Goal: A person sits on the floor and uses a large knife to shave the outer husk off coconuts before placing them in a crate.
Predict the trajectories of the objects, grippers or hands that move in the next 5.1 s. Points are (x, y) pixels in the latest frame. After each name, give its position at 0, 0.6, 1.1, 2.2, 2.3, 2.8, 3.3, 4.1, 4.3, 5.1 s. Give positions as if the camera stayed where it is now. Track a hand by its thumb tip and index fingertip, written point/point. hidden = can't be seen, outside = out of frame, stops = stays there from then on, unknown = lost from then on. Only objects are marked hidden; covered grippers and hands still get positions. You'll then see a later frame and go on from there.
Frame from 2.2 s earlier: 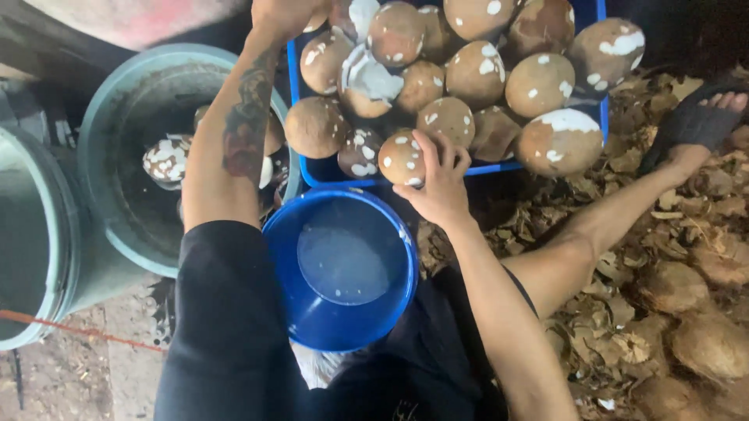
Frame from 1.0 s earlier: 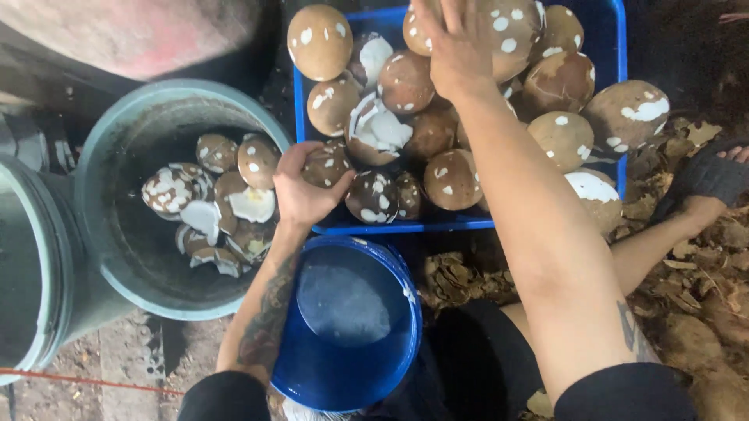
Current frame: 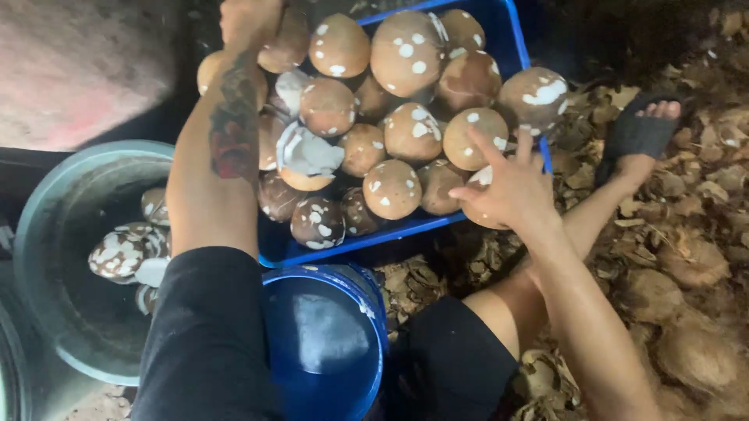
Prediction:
brown fibrous coconut: hidden hidden hidden (628, 343) (628, 343) (628, 343) (621, 320) (528, 284) (505, 272) (513, 287)
large curved knife: hidden hidden hidden (540, 413) (540, 413) (607, 398) (596, 399) outside outside (576, 391)
brown shelled coconut: (295, 54) (271, 68) (259, 68) (382, 129) (382, 129) hidden hidden hidden hidden hidden
shelled coconut with large white patch: (488, 199) (505, 36) (467, 24) (607, 73) (607, 73) hidden hidden hidden hidden hidden
right hand: (451, 199)/(468, 134) (479, 50)/outside (446, 43)/outside (577, 361)/(575, 357) (568, 372)/(565, 369) (556, 379)/(555, 375) (557, 391)/(553, 388) outside outside (541, 391)/(537, 384)

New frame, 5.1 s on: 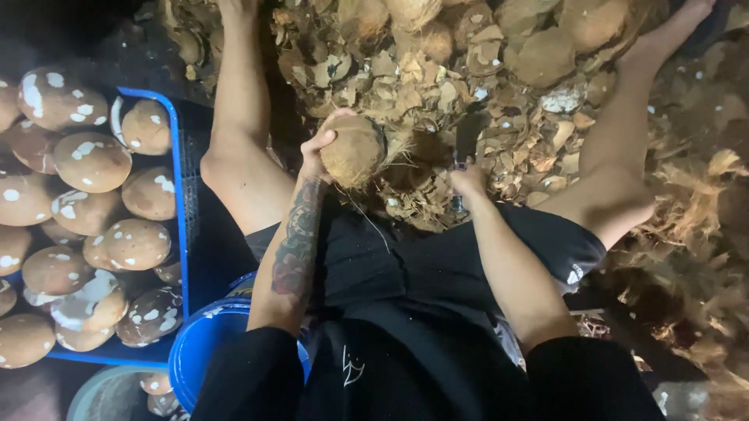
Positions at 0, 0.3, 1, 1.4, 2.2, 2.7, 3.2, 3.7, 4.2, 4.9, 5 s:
brown fibrous coconut: (352, 151) (362, 155) (382, 155) (399, 160) (394, 172) (358, 137) (346, 139) (351, 125) (365, 130) (371, 142) (361, 131)
large curved knife: (466, 146) (464, 148) (467, 155) (467, 155) (467, 155) (467, 155) (467, 155) (471, 152) (468, 142) (453, 135) (468, 141)
tuft of coconut husk fibers: (398, 143) (409, 146) (426, 139) (449, 130) (454, 136) (579, 155) (694, 172) hidden hidden hidden hidden
left hand: (332, 136)/(354, 109) (347, 139)/(366, 115) (391, 159)/(387, 116) (408, 167)/(398, 130) (397, 199)/(402, 145) (369, 146)/(367, 102) (354, 140)/(357, 104) (345, 131)/(338, 99) (362, 131)/(351, 101) (347, 118)/(373, 122) (326, 109)/(357, 107)
right hand: (454, 178)/(451, 176) (436, 175)/(444, 170) (410, 144)/(429, 133) (454, 117)/(457, 118) (460, 118)/(466, 113) (686, 96)/(712, 106) (695, 176)/(686, 185) (449, 185)/(457, 183) (443, 160)/(445, 158) (419, 170)/(433, 161) (428, 170)/(441, 166)

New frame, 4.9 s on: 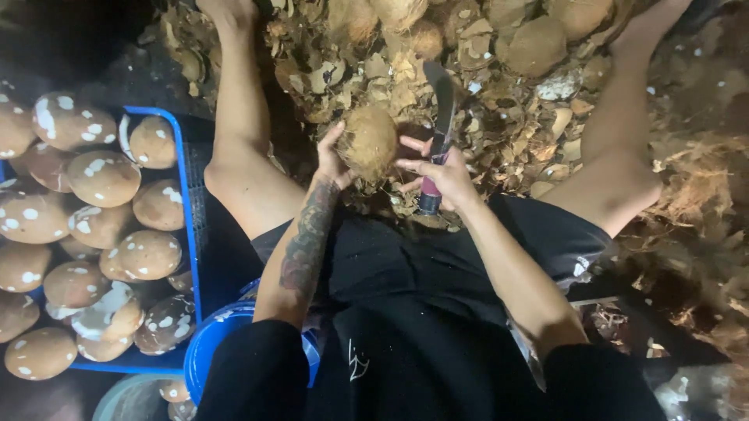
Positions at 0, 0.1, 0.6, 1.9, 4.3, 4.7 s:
brown fibrous coconut: (367, 140) (356, 129) (342, 131) (351, 137) (342, 130) (346, 129)
large curved knife: (441, 126) (456, 131) (462, 184) (389, 178) (389, 166) (487, 179)
left hand: (338, 117)/(366, 120) (316, 109)/(348, 106) (310, 114)/(332, 111) (322, 120)/(342, 117) (310, 112)/(334, 110) (313, 113)/(337, 111)
right hand: (412, 164)/(426, 154) (421, 163)/(434, 158) (399, 224)/(404, 223) (396, 219)/(406, 229) (404, 204)/(407, 208) (418, 215)/(443, 184)

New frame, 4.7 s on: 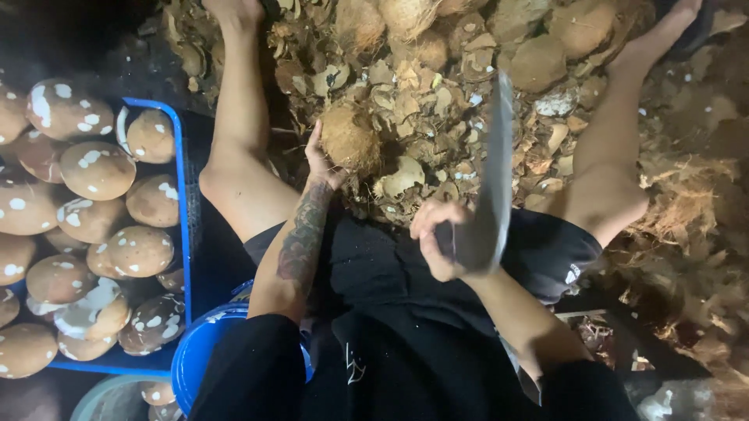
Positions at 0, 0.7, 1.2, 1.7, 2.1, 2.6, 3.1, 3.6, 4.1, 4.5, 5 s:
large curved knife: (491, 193) (458, 221) (518, 193) (397, 191) (496, 136) (435, 175) (423, 200) (399, 169) (524, 230) (431, 166) (394, 185)
left hand: (317, 119)/(340, 118) (315, 120)/(342, 118) (317, 116)/(343, 114) (322, 118)/(347, 116) (314, 119)/(346, 116) (312, 115)/(346, 115) (308, 106)/(338, 101) (318, 113)/(341, 111) (322, 114)/(347, 113) (301, 113)/(335, 106) (323, 116)/(346, 114)
right hand: (419, 225)/(446, 196) (413, 225)/(412, 222) (426, 228)/(467, 190) (401, 244)/(405, 246) (432, 212)/(439, 207) (428, 212)/(431, 223) (411, 221)/(414, 227) (399, 222)/(401, 216) (420, 232)/(426, 236) (421, 219)/(426, 237) (405, 230)/(415, 245)

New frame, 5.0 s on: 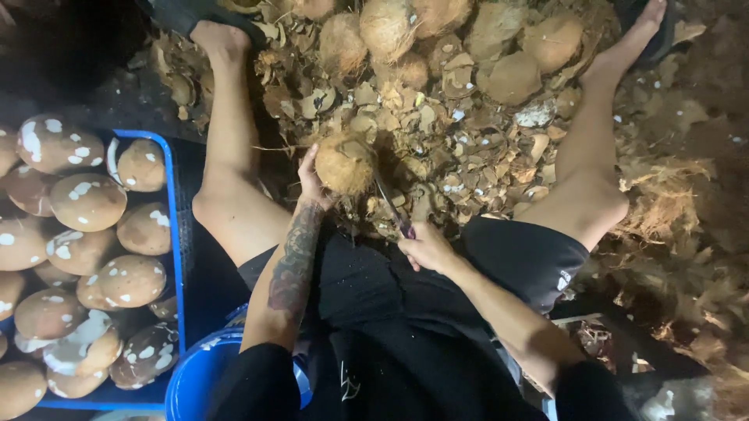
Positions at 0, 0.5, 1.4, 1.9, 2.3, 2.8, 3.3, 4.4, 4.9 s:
large curved knife: (387, 201) (423, 228) (436, 191) (405, 190) (492, 248) (379, 202) (468, 243) (375, 194) (385, 207)
left hand: (315, 138)/(337, 135) (309, 136)/(339, 136) (297, 138)/(327, 132) (308, 141)/(332, 133) (322, 143)/(340, 140) (336, 149)/(337, 132) (325, 139)/(339, 138) stops
right hand: (401, 245)/(411, 259) (394, 250)/(409, 244) (423, 220)/(427, 234) (405, 231)/(412, 243) (409, 239)/(413, 244) (395, 252)/(399, 256) (402, 237)/(404, 239) (392, 245)/(399, 249) (375, 245)/(382, 255)

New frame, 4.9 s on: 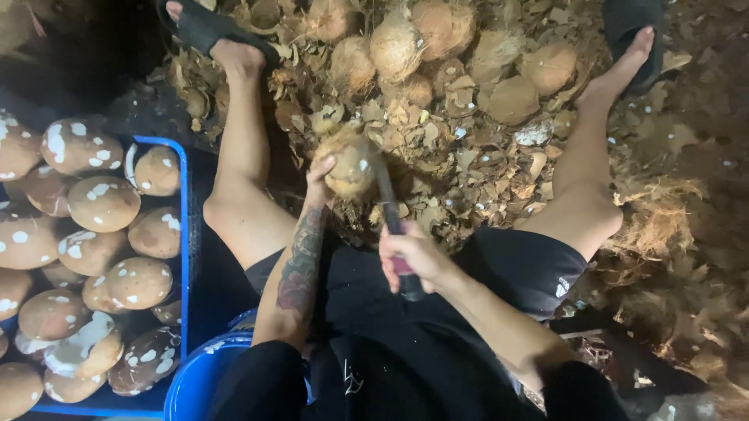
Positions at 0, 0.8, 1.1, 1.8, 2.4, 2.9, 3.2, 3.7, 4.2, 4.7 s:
large curved knife: (390, 210) (431, 170) (547, 306) (462, 243) (411, 215) (475, 270) (383, 213) (424, 204) (424, 171) (605, 288)
left hand: (334, 153)/(338, 139) (308, 146)/(346, 149) (312, 153)/(334, 148) (308, 151)/(326, 148) (318, 154)/(335, 153) (309, 149)/(330, 148) (313, 152)/(330, 150) (308, 148)/(333, 142) (305, 149)/(325, 148) (312, 143)/(329, 141)
right hand: (379, 247)/(386, 257) (406, 239)/(412, 251) (394, 231)/(402, 234) (395, 247)/(400, 232) (403, 245)/(408, 240) (410, 240)/(410, 244) (393, 246)/(398, 249) (390, 251)/(394, 220) (416, 231)/(420, 233) (424, 251)/(435, 257)

